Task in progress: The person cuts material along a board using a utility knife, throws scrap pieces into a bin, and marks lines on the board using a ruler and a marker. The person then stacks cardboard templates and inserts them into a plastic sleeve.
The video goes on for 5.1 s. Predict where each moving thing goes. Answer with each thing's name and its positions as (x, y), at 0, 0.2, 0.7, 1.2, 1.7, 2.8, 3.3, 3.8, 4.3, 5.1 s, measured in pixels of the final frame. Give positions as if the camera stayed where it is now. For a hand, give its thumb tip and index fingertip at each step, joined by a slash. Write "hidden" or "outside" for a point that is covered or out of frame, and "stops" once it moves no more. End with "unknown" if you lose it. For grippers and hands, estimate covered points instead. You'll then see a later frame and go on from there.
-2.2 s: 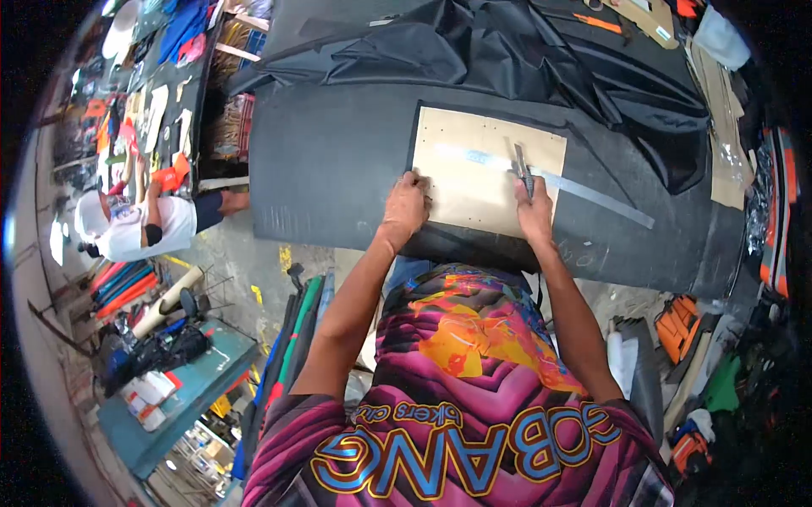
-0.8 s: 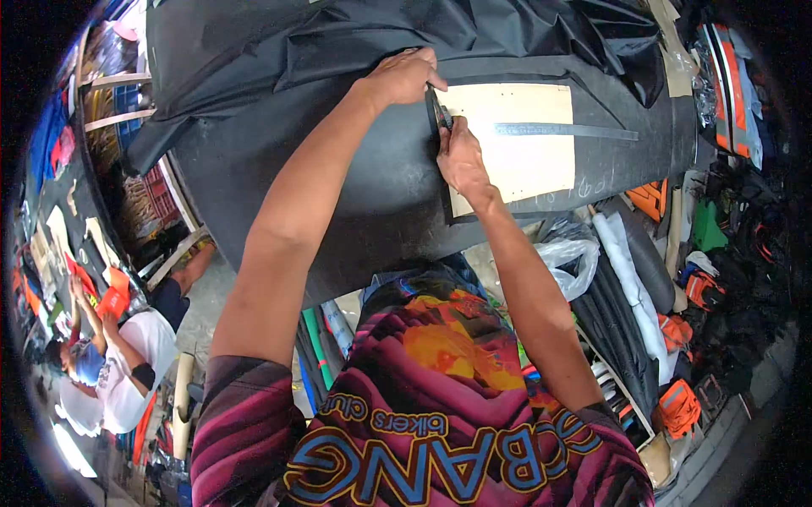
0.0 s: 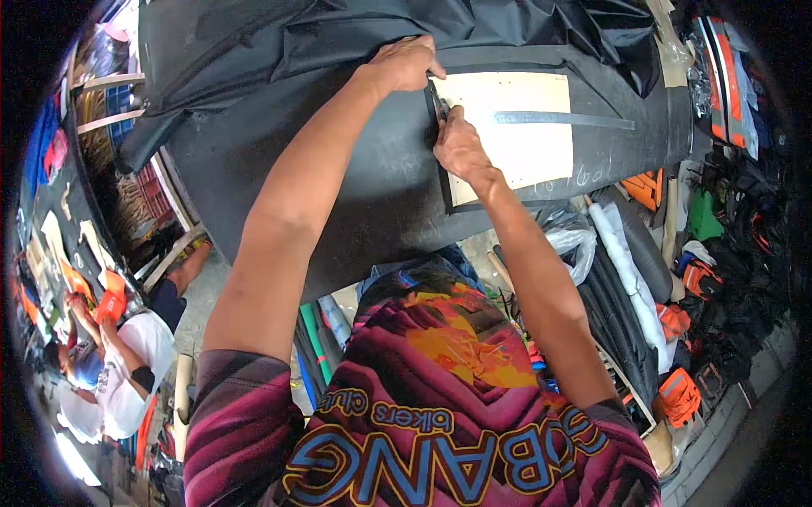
utility knife: (439, 106) (441, 120) (449, 150) (454, 185) (455, 184) (459, 216) (462, 226) (468, 231) (506, 253) (510, 259)
black fabric scrap strip: (438, 162) (438, 162) (438, 162) (438, 162) (438, 162) (438, 162) (438, 162) (455, 170) (402, 165) (346, 144)
left hand: (415, 74)/(443, 74) (415, 74)/(443, 74) (413, 74)/(446, 75) (414, 71)/(443, 72) (437, 158)/(455, 152) (448, 172)/(452, 157) (448, 172)/(452, 157) (446, 175)/(452, 159) (386, 172)/(396, 155) (345, 153)/(338, 121)
right hand: (442, 122)/(453, 123) (444, 138)/(455, 134) (449, 164)/(458, 161) (456, 200)/(463, 196) (458, 202)/(466, 197) (459, 234)/(468, 231) (463, 244)/(470, 241) (472, 249)/(479, 243) (497, 264)/(505, 261) (501, 268)/(508, 269)

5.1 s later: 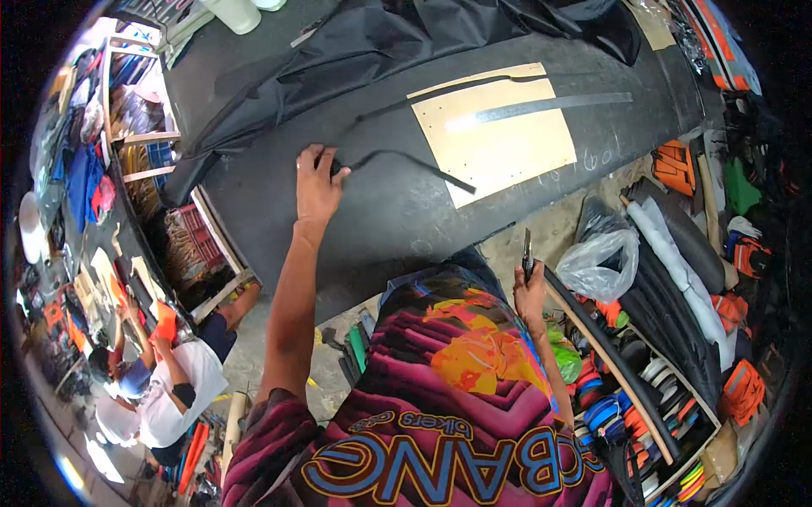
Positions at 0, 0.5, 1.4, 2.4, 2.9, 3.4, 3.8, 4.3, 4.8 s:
utility knife: (528, 255) (538, 262) (535, 308) (557, 330) (524, 350) (520, 331) (507, 349) (492, 371) (495, 371)
black fabric scrap strip: (334, 157) (269, 177) (384, 147) (610, 166) (741, 325) (724, 407) (665, 462) (618, 488) (609, 481)
left hand: (347, 173)/(336, 147) (265, 184)/(263, 169) (360, 162)/(360, 151) (616, 128)/(606, 106) (728, 291)/(729, 284) (692, 383)/(689, 383) (641, 447)/(639, 448) (603, 461)/(602, 462) (599, 445)/(597, 445)
right hand: (520, 265)/(528, 266) (529, 270)/(536, 273) (529, 309)/(533, 315) (550, 333)/(551, 336) (524, 349)/(522, 354) (527, 326)/(521, 329) (495, 334)/(492, 329) (500, 371)/(495, 371) (501, 375)/(498, 371)

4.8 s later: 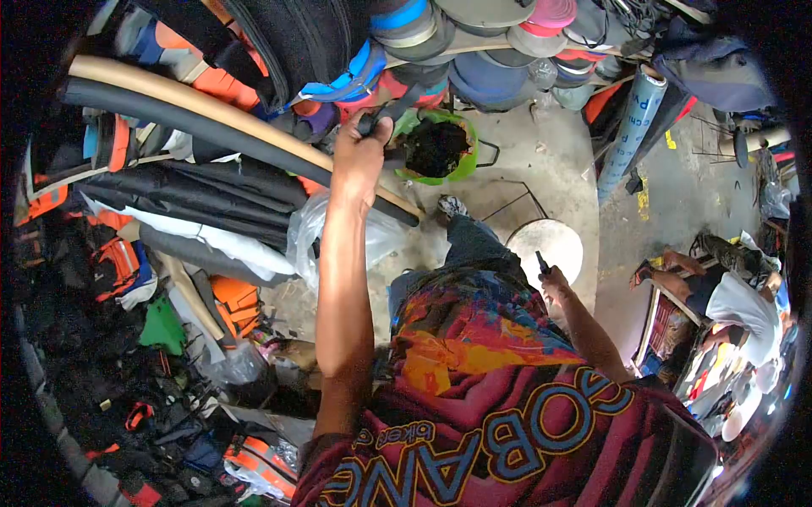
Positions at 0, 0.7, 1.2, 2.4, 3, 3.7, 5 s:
utility knife: (543, 265) (546, 264) (527, 239) (406, 472) (412, 469) stops
black fabric scrap strip: (384, 122) (410, 123) hidden hidden hidden hidden hidden
left hand: (388, 114)/(392, 112) (416, 129)/(388, 108) (390, 328)/(377, 323) (482, 431)/(483, 428) (491, 413)/(493, 406) (487, 398)/(489, 389) (510, 449)/(510, 447)
right hand: (541, 268)/(542, 280) (542, 268)/(546, 275) (526, 249)/(533, 252) (405, 471)/(403, 470) outside (469, 491)/(472, 493) (424, 465)/(425, 464)

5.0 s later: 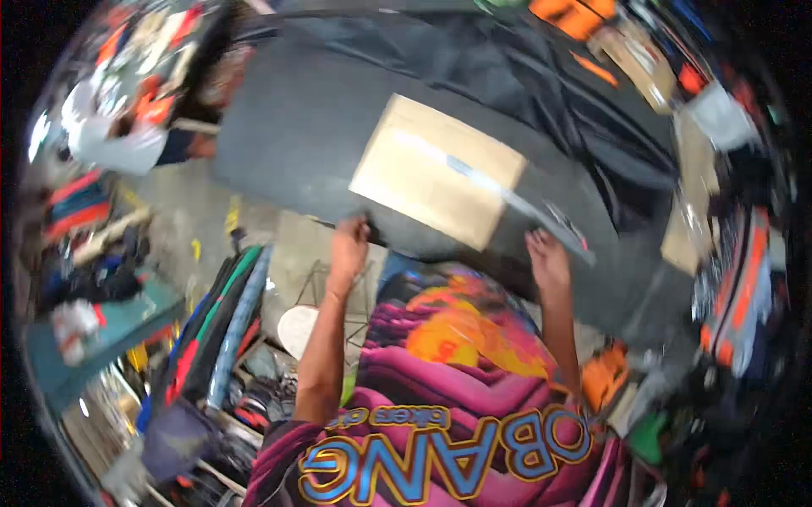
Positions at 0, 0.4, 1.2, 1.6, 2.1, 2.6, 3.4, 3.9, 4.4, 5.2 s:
small white marking chalk: (537, 237) (519, 227) (521, 159) (527, 167) (516, 158) (515, 156) (528, 159) (524, 160) (517, 156) (515, 158)
left hand: (365, 230)/(367, 224) (435, 219)/(448, 194) stops
right hand: (539, 239)/(539, 232) (523, 218)/(521, 220) (522, 161)/(524, 155) (530, 161)/(530, 155) (518, 159)/(518, 156) (516, 162)/(517, 154) (532, 159)/(531, 156) (526, 158)/(525, 154) (523, 157)/(521, 153) (518, 159)/(518, 155)

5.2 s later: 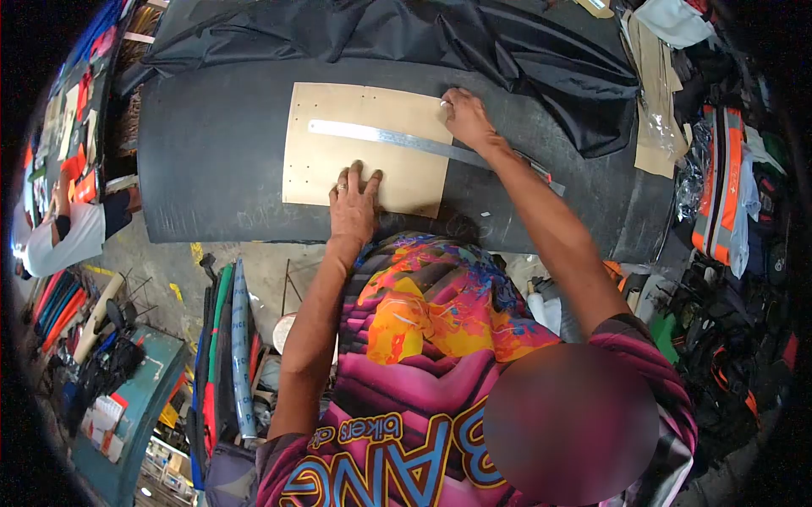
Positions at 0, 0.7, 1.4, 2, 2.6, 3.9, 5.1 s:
small white marking chalk: (444, 103) (447, 102) (429, 199) (428, 198) (428, 196) (438, 194) (437, 198)
left hand: (371, 200)/(380, 172) (370, 202)/(379, 171) (376, 200)/(396, 173) (380, 201)/(399, 170) stops
right hand: (447, 103)/(447, 99) (453, 107)/(453, 100) (429, 198)/(432, 194) (430, 196)/(425, 183) (430, 199)/(432, 196) (440, 195)/(445, 192) (440, 200)/(444, 198)

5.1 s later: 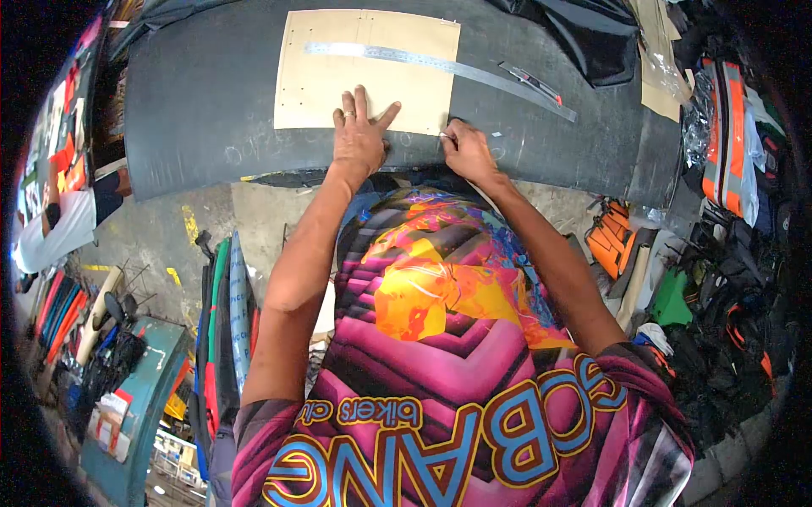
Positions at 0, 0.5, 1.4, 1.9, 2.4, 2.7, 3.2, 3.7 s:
small white marking chalk: (443, 136) (441, 122) (437, 99) (440, 105) (430, 123) (435, 122) stops
left hand: (379, 140)/(398, 102) (384, 140)/(399, 102) (404, 137)/(411, 100) (347, 149)/(342, 113) (374, 149)/(383, 114) (378, 148)/(389, 115) (380, 143)/(390, 114) (381, 142)/(390, 114)
right hand: (446, 137)/(450, 135) (438, 138)/(435, 124) (436, 97)/(440, 98) (439, 106)/(444, 105) (430, 121)/(434, 118) (436, 120)/(441, 118) (441, 121)/(435, 108) (444, 122)/(439, 110)

